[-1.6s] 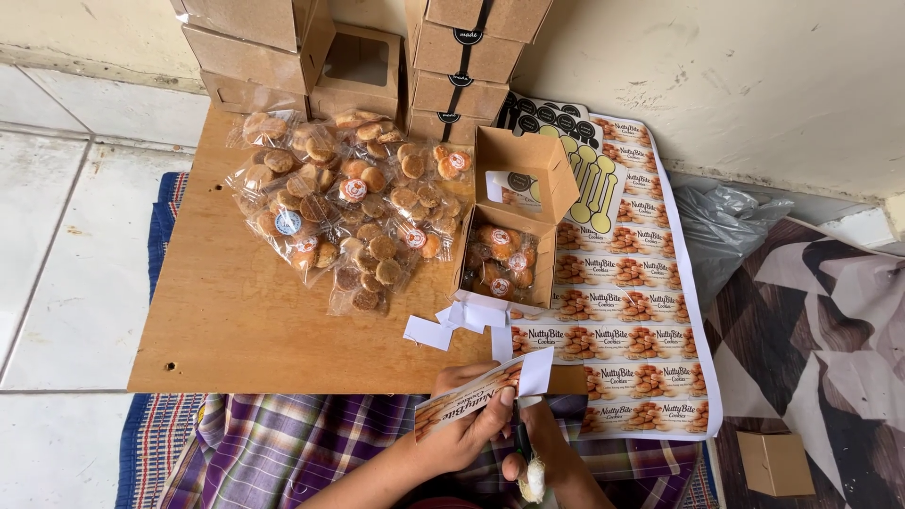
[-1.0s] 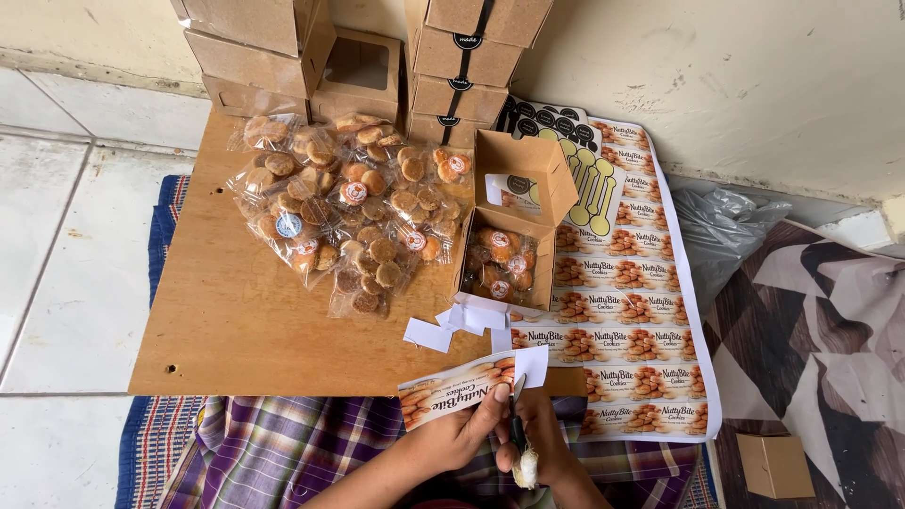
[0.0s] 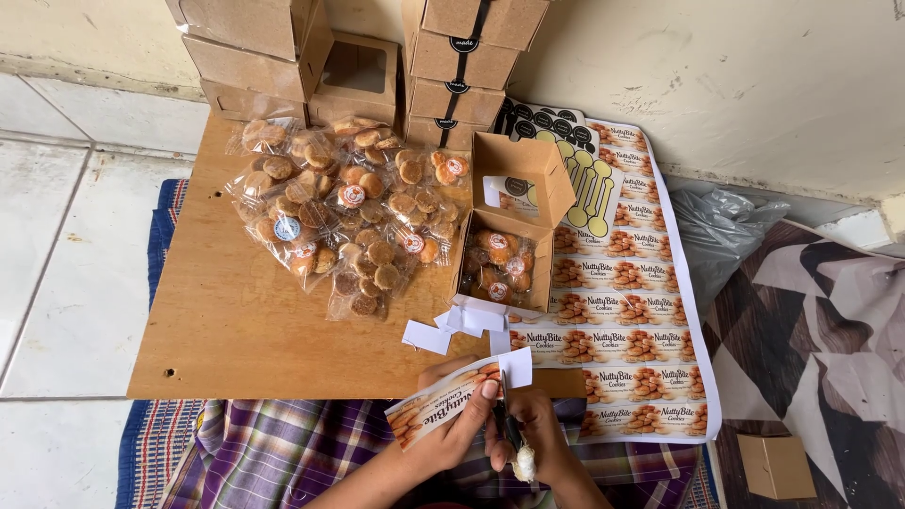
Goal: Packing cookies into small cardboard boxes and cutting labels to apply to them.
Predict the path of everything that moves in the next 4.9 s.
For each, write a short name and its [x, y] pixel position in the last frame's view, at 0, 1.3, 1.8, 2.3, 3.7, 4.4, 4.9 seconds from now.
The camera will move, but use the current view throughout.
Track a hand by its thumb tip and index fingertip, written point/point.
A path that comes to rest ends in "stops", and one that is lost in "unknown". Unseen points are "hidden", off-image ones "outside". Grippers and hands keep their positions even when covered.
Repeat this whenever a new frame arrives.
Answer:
NuttyBite cookie label: [445, 403] [460, 399] [471, 407] [470, 406] [463, 392] [454, 362] [477, 334]
green-handled scissors: [511, 427] [520, 428] [525, 433] [522, 429] [518, 419] [527, 397] [516, 420]
white paper offcut: hidden hidden hidden hidden [525, 355] [497, 340] hidden
left hand: [500, 386]/[497, 403] [504, 388]/[500, 413] [515, 395]/[505, 419] [514, 397]/[501, 421] [513, 384]/[504, 394] [495, 378]/[493, 372] [498, 376]/[493, 396]
right hand: [477, 452]/[512, 440] [518, 459]/[498, 412] [508, 450]/[507, 401] [517, 459]/[513, 421] [509, 446]/[497, 421] [530, 435]/[522, 419] [519, 454]/[482, 405]

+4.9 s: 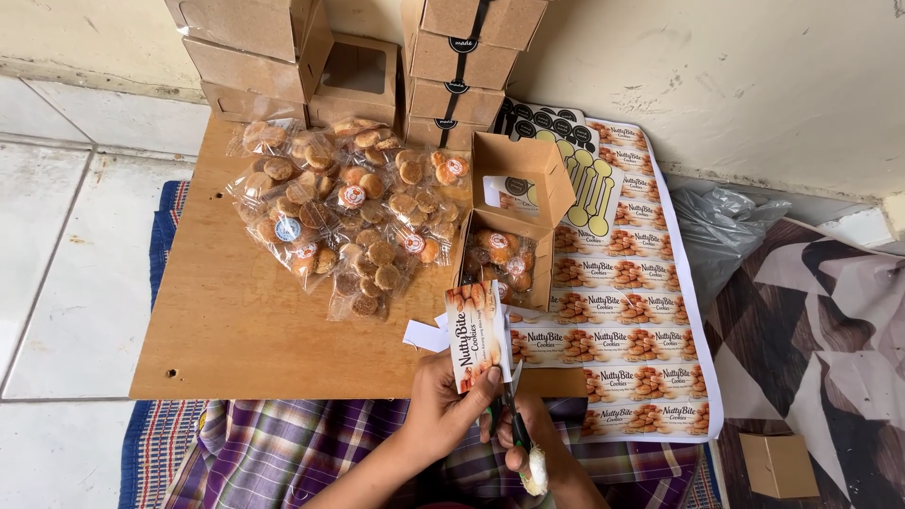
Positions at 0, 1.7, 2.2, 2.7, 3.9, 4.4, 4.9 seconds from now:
NuttyBite cookie label: [477, 335] [485, 353] [485, 355] [480, 353] [463, 352] [496, 379] [495, 382]
left hand: [497, 377]/[493, 398] [500, 386]/[483, 407] [501, 388]/[487, 413] [497, 383]/[488, 412] [485, 376]/[481, 398] [507, 407]/[492, 425] [506, 410]/[488, 428]
right hand: [519, 456]/[482, 406] outside/[488, 461] unknown

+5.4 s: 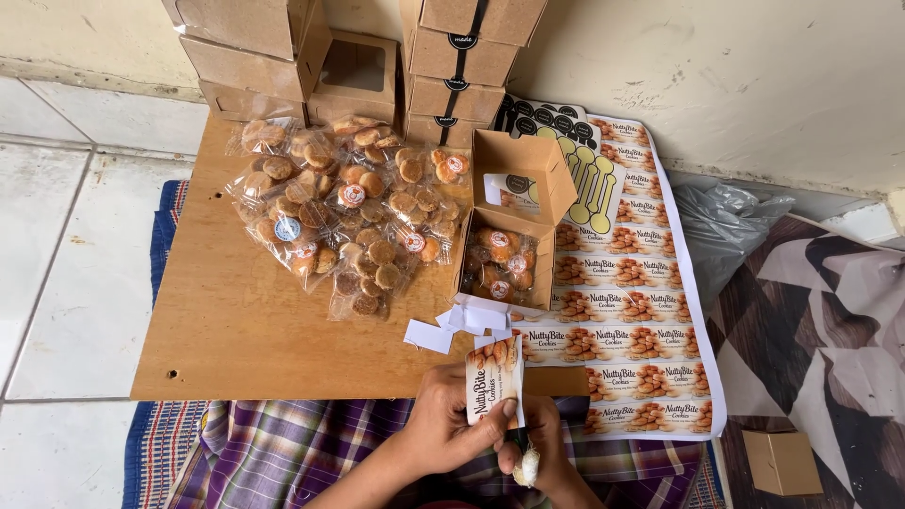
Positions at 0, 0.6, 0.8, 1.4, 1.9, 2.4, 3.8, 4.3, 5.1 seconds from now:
NuttyBite cookie label: [493, 382] [469, 403] [471, 414] [484, 425] [483, 421] [478, 393] [479, 346] [478, 357] [530, 370]
green-handled scissors: [519, 436] [510, 451] [512, 457] [516, 455] [512, 449] [507, 426] [607, 327] [589, 312] [594, 311]
left hand: [507, 408]/[492, 434] [473, 382]/[459, 404] [478, 398]/[468, 409] [492, 415]/[487, 414] [489, 414]/[490, 412] [488, 387]/[474, 403] [462, 320]/[478, 305] [454, 337]/[481, 326] [523, 400]/[514, 401]
right hand: [480, 455]/[500, 435] [479, 482]/[501, 449] [503, 487]/[495, 447] [500, 493]/[495, 434] [499, 488]/[493, 444] [485, 457]/[489, 434] [583, 338]/[608, 330] [569, 329]/[587, 323] [532, 380]/[531, 372]

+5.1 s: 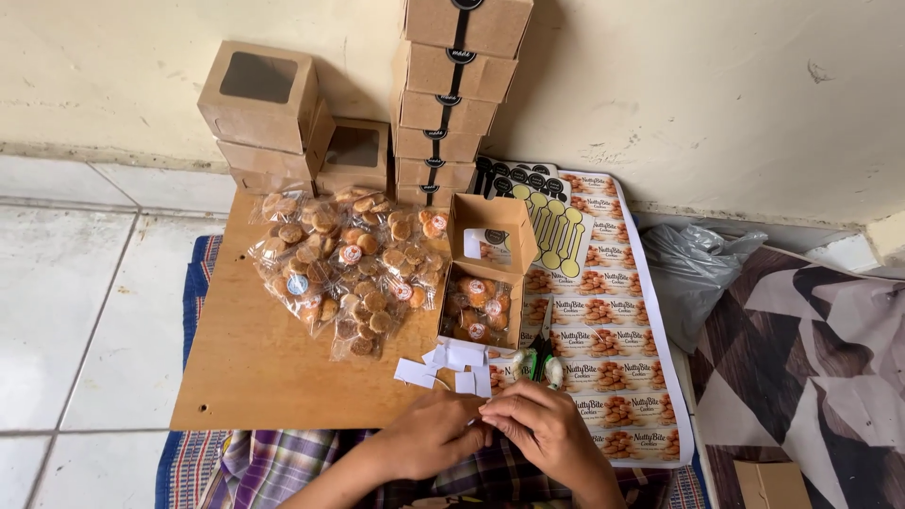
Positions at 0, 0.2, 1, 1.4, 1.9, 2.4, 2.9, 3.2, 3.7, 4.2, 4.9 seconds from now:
NuttyBite cookie label: [479, 410] [474, 406] [490, 312] [483, 302] [478, 301] [478, 312] stops
windowed cardboard box of cookies: [482, 305] [482, 305] [482, 305] [482, 305] [482, 305] [482, 305] [481, 312] [480, 307] [486, 307] [492, 314] [492, 322]
left hand: [480, 435]/[475, 436] [457, 425]/[472, 409] [459, 305]/[456, 304] [452, 298]/[451, 288] [450, 302]/[457, 281] [445, 275]/[435, 240] [432, 262]/[426, 227] [447, 279]/[432, 226] [439, 310]/[457, 265] [421, 315]/[456, 279] [444, 321]/[457, 289]
right hand: [488, 418]/[486, 411] [494, 418]/[493, 401] [516, 319]/[525, 326] [513, 304]/[521, 303] [507, 297]/[514, 305] [507, 297]/[521, 291] [536, 241]/[534, 235] [525, 272]/[533, 241] [530, 317]/[536, 279] [529, 328]/[524, 288] [529, 341]/[521, 304]

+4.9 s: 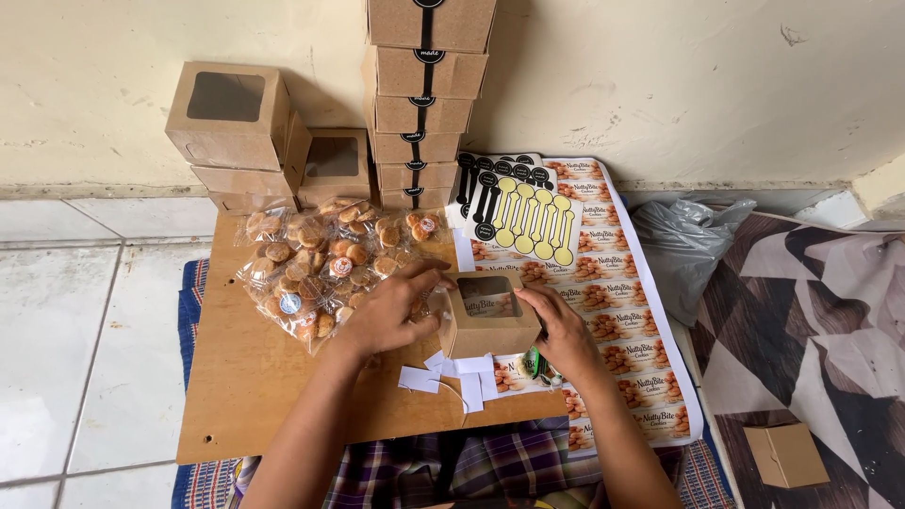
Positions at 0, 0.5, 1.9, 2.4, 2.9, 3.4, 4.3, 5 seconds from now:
windowed cardboard box of cookies: [489, 312] [493, 313] [478, 305] [488, 306] [478, 294] [477, 286] stops
yellow and black seal sticker sheet: [519, 219] [519, 219] [519, 219] [519, 219] [519, 219] [519, 219] [540, 199] [541, 188]
left hand: [439, 319]/[449, 285] [484, 325]/[481, 282] [479, 340]/[444, 273] [483, 330]/[477, 270] [483, 322]/[469, 271] [481, 225]/[475, 214] [494, 191]/[470, 179] [490, 203]/[482, 189]
right hand: [527, 328]/[516, 292] [532, 306]/[514, 272] [485, 316]/[494, 273] [495, 306]/[504, 268] [485, 281]/[481, 251] [485, 233]/[494, 192] [514, 244]/[495, 196] [479, 237]/[494, 191]

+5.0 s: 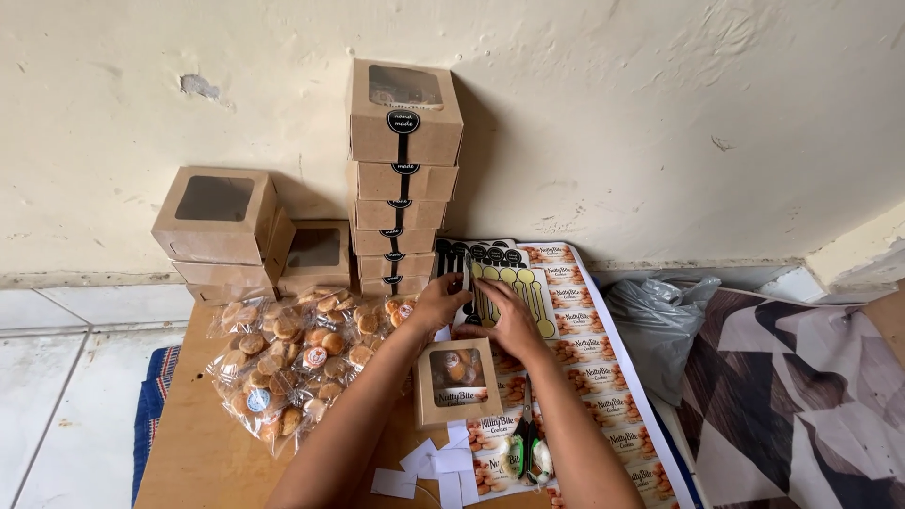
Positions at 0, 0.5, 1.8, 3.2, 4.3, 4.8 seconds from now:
yellow and black seal sticker sheet: [506, 297] [499, 281] [512, 277] [495, 279] [486, 279] [492, 283]
left hand: [470, 294]/[462, 279] [469, 281]/[474, 286] [485, 299]/[478, 309] [479, 292]/[473, 306] [470, 283]/[465, 276] [478, 294]/[487, 285]
right hand: [459, 329]/[473, 283] [475, 296]/[486, 270] [478, 301]/[496, 302] [472, 308]/[489, 311] [482, 300]/[485, 301] [496, 296]/[496, 295]

